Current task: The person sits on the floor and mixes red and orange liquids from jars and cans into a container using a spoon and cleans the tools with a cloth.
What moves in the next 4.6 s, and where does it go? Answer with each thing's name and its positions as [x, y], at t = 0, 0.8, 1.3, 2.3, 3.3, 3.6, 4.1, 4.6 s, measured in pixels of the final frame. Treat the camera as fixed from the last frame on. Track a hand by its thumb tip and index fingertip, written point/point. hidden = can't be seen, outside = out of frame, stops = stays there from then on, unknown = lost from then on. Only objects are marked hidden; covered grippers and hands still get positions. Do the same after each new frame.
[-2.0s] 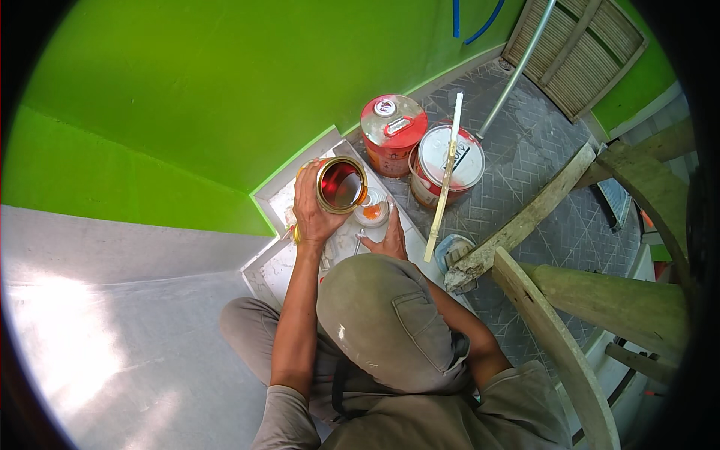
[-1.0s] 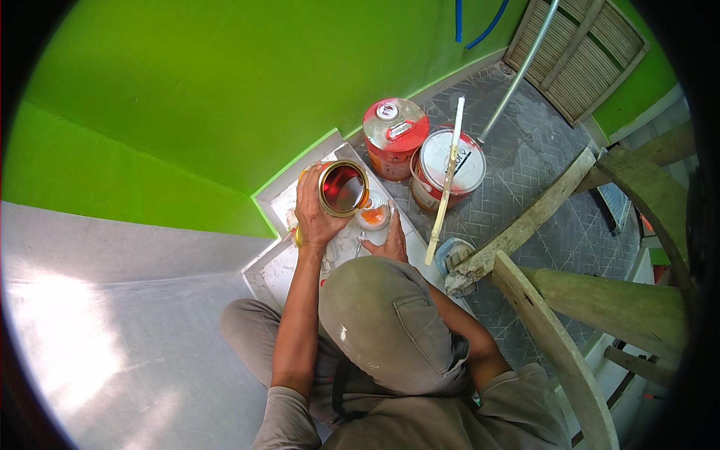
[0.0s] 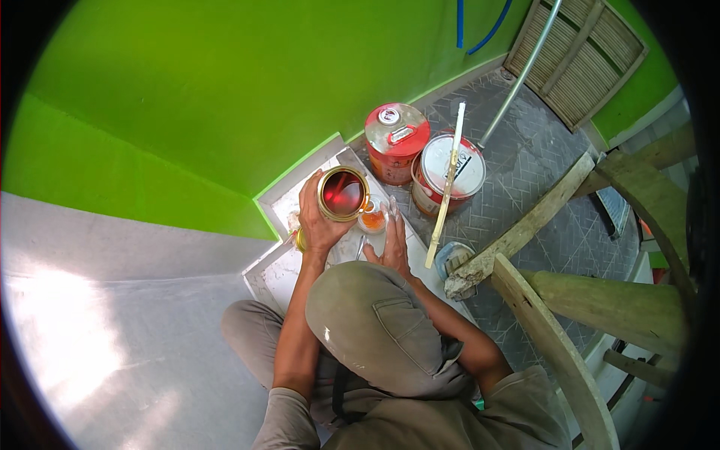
small gold-rimmed tin: [342, 195] [342, 195] [340, 194] [313, 187] [310, 186] [309, 186] [310, 186] [303, 186]
left hand: [357, 211]/[323, 174] [361, 210]/[326, 173] [360, 209]/[326, 174] [346, 198]/[302, 173] [347, 196]/[304, 176] [348, 194]/[305, 175] [347, 196]/[303, 174] [342, 192]/[298, 175]
right hand: [365, 245]/[385, 205] [370, 222]/[375, 194] [371, 222]/[373, 199] [377, 237]/[372, 208] [357, 206]/[359, 190] [361, 211]/[357, 192] [361, 202]/[355, 166] [356, 206]/[346, 186]

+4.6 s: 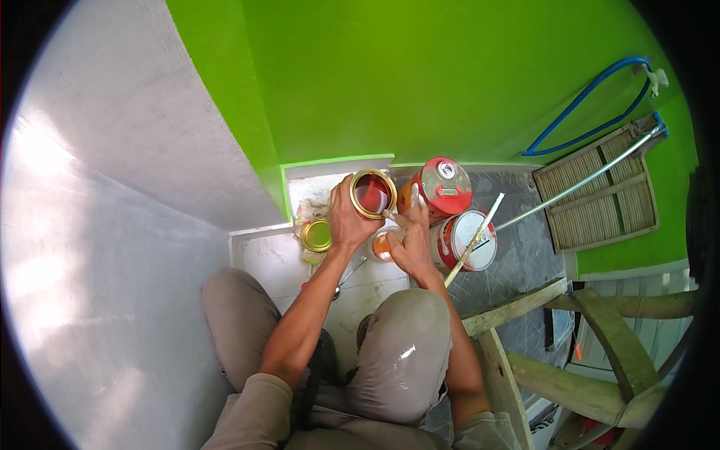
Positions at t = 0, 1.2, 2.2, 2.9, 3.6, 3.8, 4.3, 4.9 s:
small gold-rimmed tin: [372, 193] [376, 198] [389, 199] [375, 202] stops
round tin lid, white top and gold underside: [317, 235] [317, 235] [317, 235] [317, 235] [317, 235] [322, 235] [317, 246] [391, 194]
left hand: [381, 213]/[354, 175] [384, 217]/[362, 180] [400, 216]/[380, 184] [379, 224]/[359, 177] [288, 246]/[289, 249] [292, 240]/[297, 242] [293, 249]/[294, 253] [367, 204]/[370, 199]
right hand: [391, 233]/[389, 210] [423, 259]/[420, 225] [435, 265]/[443, 230] [429, 266]/[437, 229] [424, 259]/[429, 223] [419, 256]/[411, 225] [364, 266]/[356, 250] [318, 252]/[318, 256]

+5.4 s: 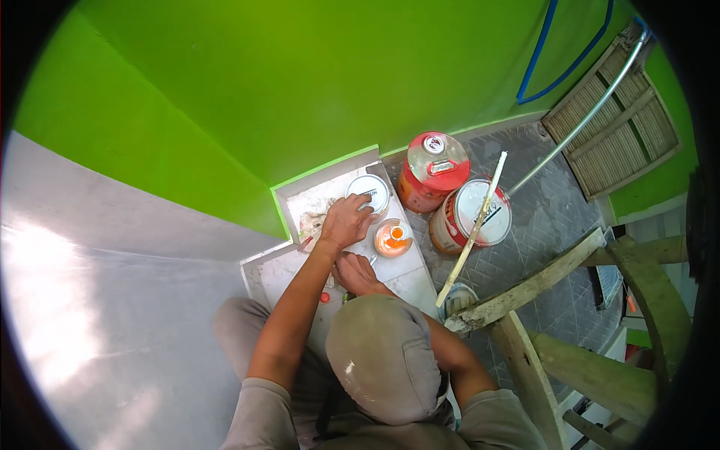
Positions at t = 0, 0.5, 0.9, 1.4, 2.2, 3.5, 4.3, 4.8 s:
left hand: [369, 220]/[370, 207] [373, 226]/[372, 172] [372, 225]/[370, 173] [352, 194]/[341, 153] [395, 263]/[370, 241] [424, 275]/[428, 266] [396, 274]/[370, 257] [395, 279]/[375, 259]
right hand: [332, 268]/[335, 258] [335, 276]/[333, 259] [349, 283]/[350, 282] [415, 85]/[421, 86] [450, 171]/[448, 160] [432, 170]/[453, 158] [429, 170]/[453, 157] [420, 154]/[443, 157]

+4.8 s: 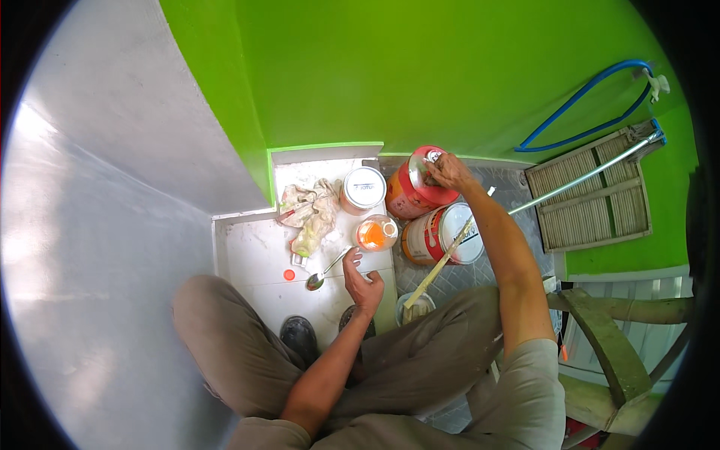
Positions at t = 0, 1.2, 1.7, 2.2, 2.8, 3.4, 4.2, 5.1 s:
large red Jotun can with handle: [421, 183] [466, 160] [469, 171] [454, 171] [460, 169] [439, 175] [445, 182] [457, 186]
stained off-white rag: [311, 211] [311, 211] [311, 211] [311, 211] [311, 211] [311, 211] [315, 207] [441, 145]
thin red-handled screwdriver: [297, 208] [297, 208] [297, 208] [297, 208] [299, 203] [312, 236] [340, 302] [340, 302]
left hand: [367, 273]/[354, 249] [376, 249]/[348, 219] [383, 256]/[347, 220] [328, 241]/[312, 221] [296, 213]/[296, 207] [294, 256]/[287, 250] [313, 234]/[298, 190] [428, 168]/[422, 132]
right hand: [420, 165]/[438, 174] [491, 111]/[499, 132] [489, 120]/[494, 139] [481, 117]/[489, 139] [480, 116]/[483, 139] [455, 123]/[458, 142] [450, 128]/[452, 144] [450, 116]/[445, 140]

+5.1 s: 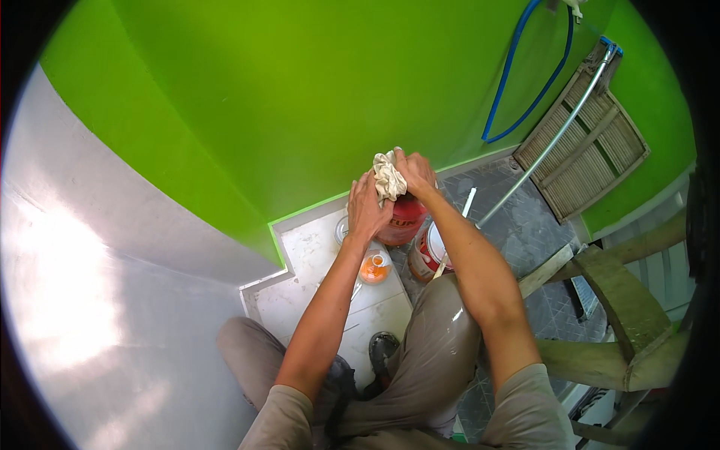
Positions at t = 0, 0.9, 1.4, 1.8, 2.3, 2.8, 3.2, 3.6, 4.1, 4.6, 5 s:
stained off-white rag: [388, 177] [391, 180] [395, 187] [394, 187] [401, 203] [412, 208] [407, 183] [419, 203] [424, 205] [395, 207] [398, 197]
left hand: [391, 198]/[376, 170] [399, 193]/[381, 174] [396, 203]/[385, 185] [389, 207]/[381, 185] [402, 221]/[404, 200] [406, 215]/[413, 202] [401, 192]/[403, 172] [423, 215]/[426, 199] [420, 214]/[421, 207] [389, 212]/[397, 204] [387, 202]/[388, 194]
right hand: [395, 147]/[404, 167] [404, 157]/[413, 173] [405, 178]/[412, 189] [411, 176]/[417, 182] [445, 165]/[454, 163] [438, 160]/[442, 154] [442, 152]/[445, 145] [433, 151]/[436, 141] [437, 150]/[441, 138] [429, 153]/[432, 141] [422, 153]/[422, 141]

